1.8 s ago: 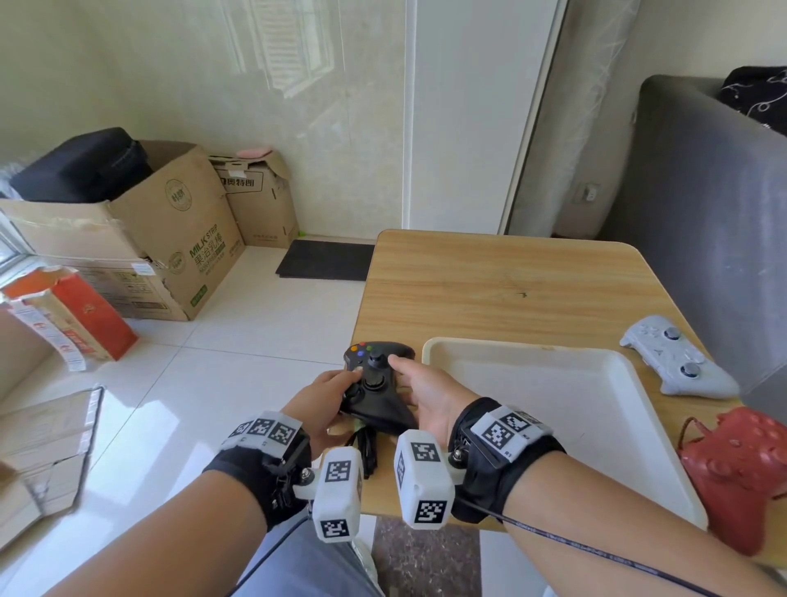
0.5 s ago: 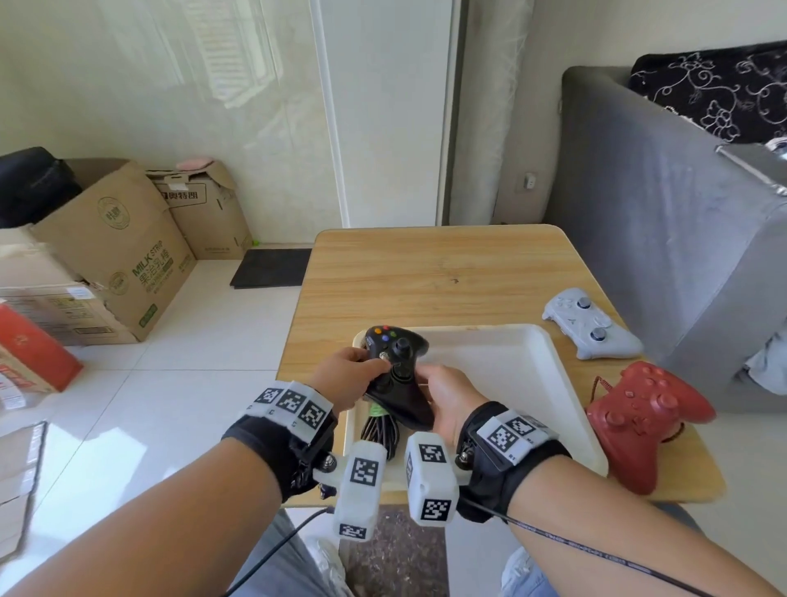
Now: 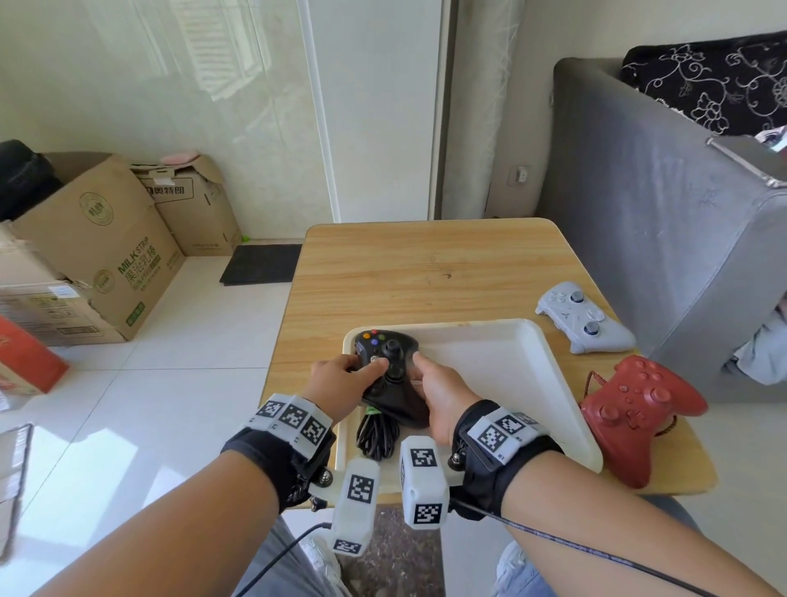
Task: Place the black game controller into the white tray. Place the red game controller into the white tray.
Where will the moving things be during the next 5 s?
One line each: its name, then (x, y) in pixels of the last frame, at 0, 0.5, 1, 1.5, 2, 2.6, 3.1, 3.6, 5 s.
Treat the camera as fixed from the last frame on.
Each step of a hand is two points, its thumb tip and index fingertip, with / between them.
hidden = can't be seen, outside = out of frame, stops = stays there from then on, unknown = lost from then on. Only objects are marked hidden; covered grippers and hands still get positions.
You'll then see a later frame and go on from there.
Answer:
black game controller: (391, 374) (379, 351) stops
red game controller: (637, 411) (637, 411) (637, 411) (660, 411) (647, 405) (607, 368) (517, 350) (495, 367) (468, 376)
left hand: (394, 353)/(366, 360) (393, 320)/(376, 330) (552, 332)/(537, 336) (615, 373)/(617, 379) (610, 376)/(611, 382) (565, 320)/(550, 324) (485, 295)/(488, 345) (465, 333)/(466, 351) (448, 331)/(439, 347)
right hand: (407, 346)/(394, 371) (463, 323)/(445, 344) (679, 323)/(659, 320) (686, 366)/(659, 395) (632, 394)/(622, 400) (597, 350)/(589, 353) (522, 334)/(507, 333) (491, 338)/(475, 357) (460, 348)/(460, 364)

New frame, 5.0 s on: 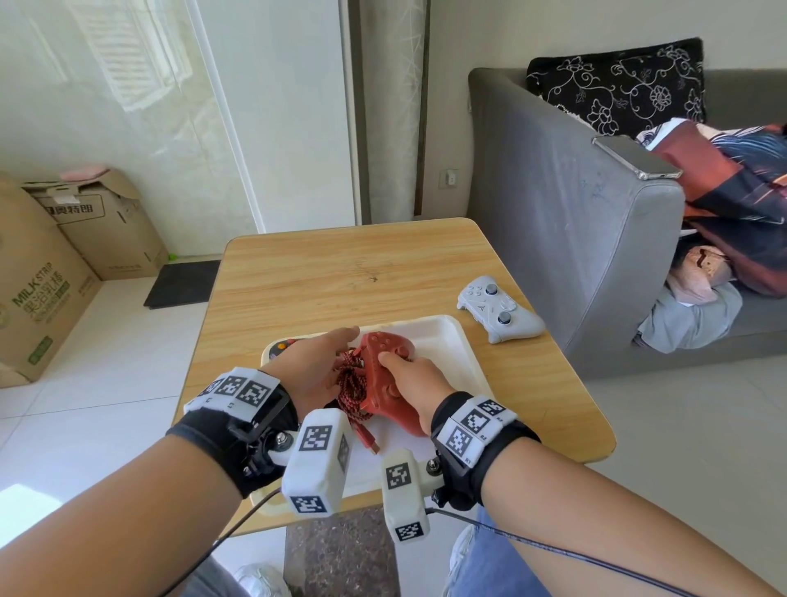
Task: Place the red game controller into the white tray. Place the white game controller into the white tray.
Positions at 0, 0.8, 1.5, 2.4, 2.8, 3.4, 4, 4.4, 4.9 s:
red game controller: (382, 377) (396, 390) (396, 390) (396, 390) (396, 390) (396, 390) (396, 390) (396, 390) (367, 357)
white game controller: (498, 310) (498, 302) (500, 303) (448, 337) (444, 366) (441, 368) (443, 369) (443, 369) (425, 347)
white tray: (375, 404) (375, 404) (375, 404) (375, 404) (375, 404) (375, 404) (375, 404) (376, 410) (360, 380)
left hand: (360, 334)/(357, 351) (477, 281)/(471, 292) (489, 313)/(480, 305) (438, 339)/(420, 326) (432, 362)/(422, 359) (401, 324)/(406, 329) (255, 355)/(260, 336) (244, 422)/(228, 392) (252, 367)/(248, 364)
right hand: (376, 349)/(383, 365) (516, 282)/(516, 280) (512, 289)/(506, 292) (450, 313)/(449, 329) (441, 333)/(439, 346) (455, 322)/(447, 342) (480, 350)/(479, 370) (469, 356)/(471, 377) (446, 340)/(448, 356)

